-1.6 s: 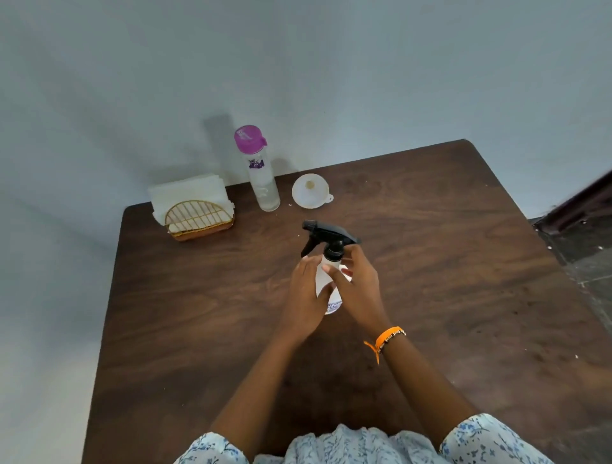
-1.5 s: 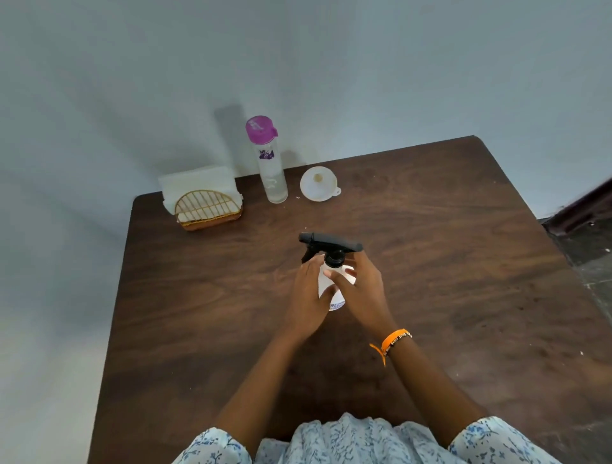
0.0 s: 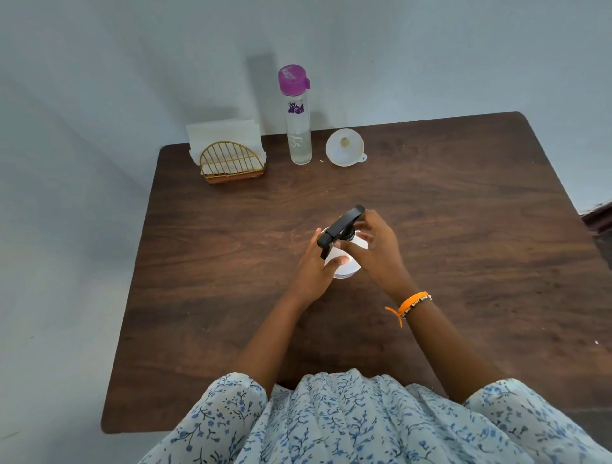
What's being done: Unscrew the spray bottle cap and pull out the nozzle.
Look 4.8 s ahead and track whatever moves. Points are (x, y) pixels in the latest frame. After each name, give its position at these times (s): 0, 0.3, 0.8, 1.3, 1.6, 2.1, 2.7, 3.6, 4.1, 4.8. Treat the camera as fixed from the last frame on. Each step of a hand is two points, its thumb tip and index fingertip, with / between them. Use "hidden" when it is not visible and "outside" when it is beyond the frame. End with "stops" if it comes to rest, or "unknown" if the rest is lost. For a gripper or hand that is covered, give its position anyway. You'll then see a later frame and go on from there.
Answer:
black spray nozzle with tube: (341, 229) (345, 230) (346, 231) (354, 226) (354, 225) (355, 218) (355, 220) (400, 170) (451, 135) (483, 148)
right hand: (334, 242)/(343, 222) (345, 243)/(337, 221) (328, 270)/(350, 224) (343, 242)/(343, 220) (331, 238)/(339, 222) (334, 238)/(346, 219) (340, 240)/(344, 214) (367, 183)/(369, 168) (405, 148)/(406, 136) (434, 153)/(438, 137)

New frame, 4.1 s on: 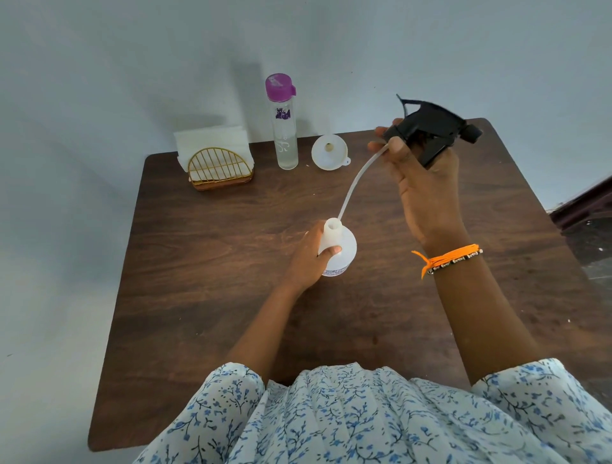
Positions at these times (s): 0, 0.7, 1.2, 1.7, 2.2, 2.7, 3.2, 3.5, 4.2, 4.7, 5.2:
black spray nozzle with tube: (430, 128) (458, 139) (460, 146) (465, 150) (471, 164) (395, 214) (384, 220) (380, 220) stops
left hand: (338, 246)/(332, 225) (337, 246)/(330, 223) (338, 246)/(332, 224) (337, 245)/(329, 221) (336, 247)/(325, 222) (336, 248)/(323, 223) (335, 250)/(326, 227) (335, 250)/(326, 228) (327, 249)/(329, 219) (309, 195)/(318, 191) (312, 188)/(323, 184)
right hand: (390, 141)/(390, 130) (415, 146)/(418, 132) (418, 150)/(421, 135) (427, 153)/(427, 136) (443, 165)/(443, 156) (373, 226)/(380, 220) (370, 225)/(395, 227) (372, 226)/(395, 227) (380, 232)/(371, 223) (346, 175)/(332, 172) (341, 164)/(341, 153)

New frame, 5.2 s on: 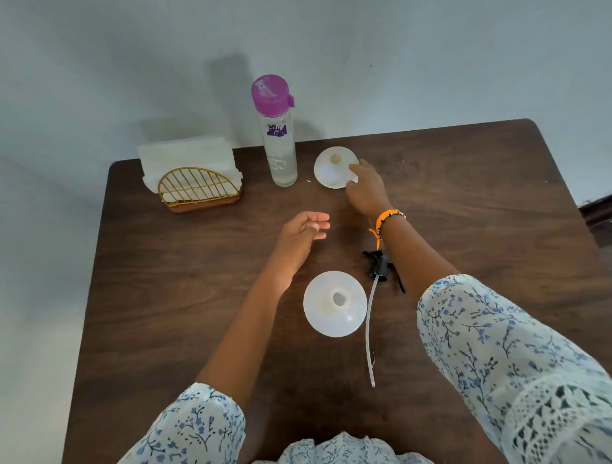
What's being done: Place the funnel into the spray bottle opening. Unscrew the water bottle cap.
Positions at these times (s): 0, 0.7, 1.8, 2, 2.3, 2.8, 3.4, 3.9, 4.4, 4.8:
white plastic funnel: (336, 166) (374, 247) (341, 295) (339, 297) (341, 283) stops
clear water bottle: (279, 148) (279, 148) (279, 148) (279, 148) (279, 148) (279, 148) (279, 146) (228, 82) (269, 95) (292, 101)
purple bottle cap: (272, 95) (272, 95) (272, 95) (272, 95) (272, 95) (272, 95) (272, 97) outside hidden hidden
left hand: (314, 225)/(328, 217) (318, 277)/(323, 260) (345, 298)/(327, 270) (345, 301)/(329, 272) (328, 305)/(320, 270) (282, 218)/(289, 201) (278, 199)/(282, 180) (273, 191)/(206, 151) (342, 214)/(252, 158) (366, 235)/(297, 202)
right hand: (351, 184)/(351, 167) (405, 247)/(388, 232) (372, 268)/(360, 257) (360, 271)/(349, 261) (389, 231)/(359, 239) (294, 148)/(296, 108) (262, 125)/(271, 79) outside unknown

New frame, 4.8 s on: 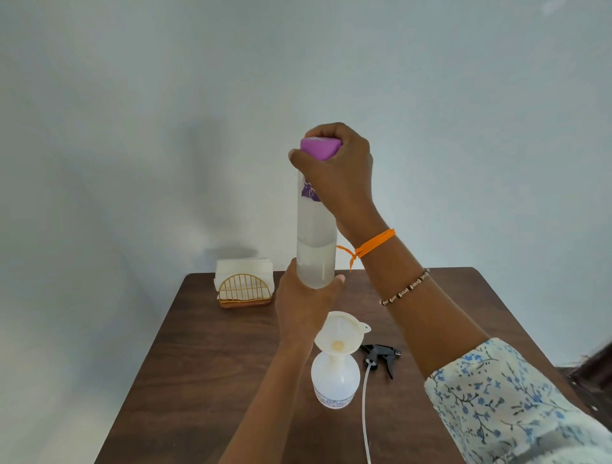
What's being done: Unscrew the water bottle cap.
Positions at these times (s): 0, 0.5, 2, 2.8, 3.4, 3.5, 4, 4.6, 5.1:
clear water bottle: (317, 230) (322, 231) (328, 250) (317, 245) (328, 245) (328, 246) (322, 247) (321, 245) (325, 241)
purple bottle cap: (320, 148) (334, 155) (334, 179) (321, 182) (340, 180) (338, 183) (336, 185) (331, 181) (332, 175)
left hand: (344, 274)/(316, 262) (342, 283)/(317, 269) (355, 312)/(351, 301) (344, 302)/(334, 287) (347, 304)/(333, 285) (349, 305)/(333, 285) (343, 305)/(328, 287) (344, 304)/(329, 286) (351, 302)/(335, 287)
right hand: (291, 152)/(305, 138) (301, 159)/(317, 142) (307, 187)/(305, 182) (306, 182)/(325, 157) (328, 176)/(347, 157) (341, 179)/(345, 160) (355, 170)/(343, 163) (330, 177)/(333, 159) (319, 177)/(335, 152)

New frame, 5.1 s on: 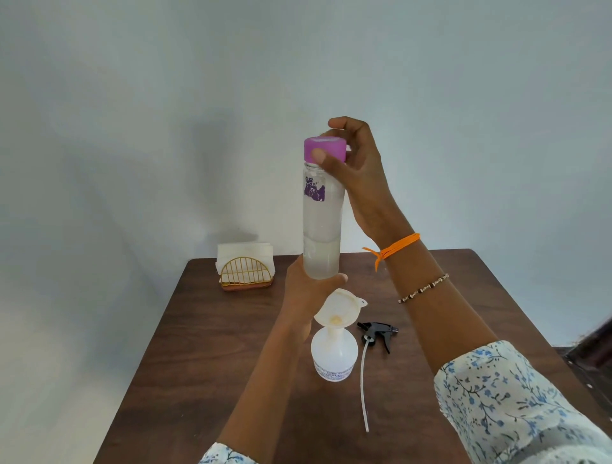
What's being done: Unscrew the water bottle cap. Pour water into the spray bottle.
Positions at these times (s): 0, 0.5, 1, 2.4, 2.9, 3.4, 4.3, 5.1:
clear water bottle: (322, 220) (327, 226) (330, 227) (320, 216) (328, 222) (330, 223) (332, 225) (345, 228)
purple bottle cap: (325, 149) (334, 155) (339, 156) (383, 173) (368, 290) (383, 323) (377, 367) (377, 367)
left hand: (347, 277)/(332, 264) (350, 281)/(332, 264) (353, 282)/(335, 267) (344, 277)/(325, 262) (348, 285)/(331, 271) (351, 286)/(331, 270) (354, 289)/(335, 271) (364, 296)/(351, 272)
right hand: (313, 151)/(328, 128) (308, 156)/(331, 130) (307, 163)/(329, 137) (385, 162)/(382, 156) (356, 284)/(371, 288) (374, 320)/(386, 313) (383, 314)/(377, 304) (328, 243)/(355, 208)

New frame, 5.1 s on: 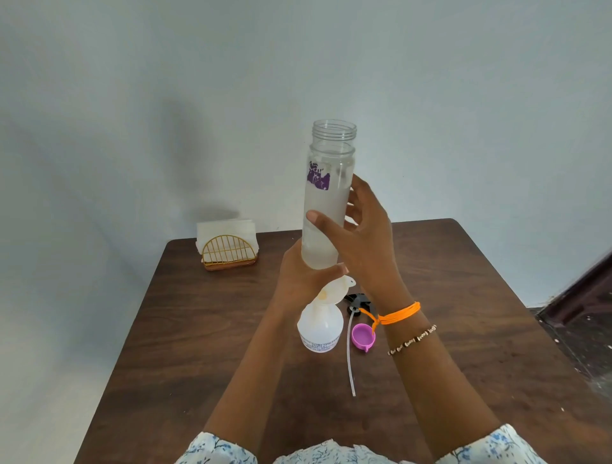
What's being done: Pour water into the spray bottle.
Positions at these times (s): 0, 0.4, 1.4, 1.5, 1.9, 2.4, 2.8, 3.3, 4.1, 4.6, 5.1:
white plastic funnel: (333, 291) (333, 291) (319, 283) stops
clear water bottle: (326, 196) (344, 205) (377, 288) (379, 292) (385, 298) (388, 298) stops
left hand: (348, 266)/(333, 242) (355, 280)/(332, 232) (342, 299)/(310, 258) (339, 298)/(307, 260) (339, 301)/(308, 259) (343, 302)/(311, 259) stops
right hand: (308, 211)/(336, 175) (327, 216)/(358, 173) (361, 305)/(369, 264) (362, 306)/(368, 265) (367, 311)/(369, 270) (367, 311)/(370, 270) (369, 309)/(369, 269) (370, 311)/(369, 270) (372, 309)/(368, 268) stops

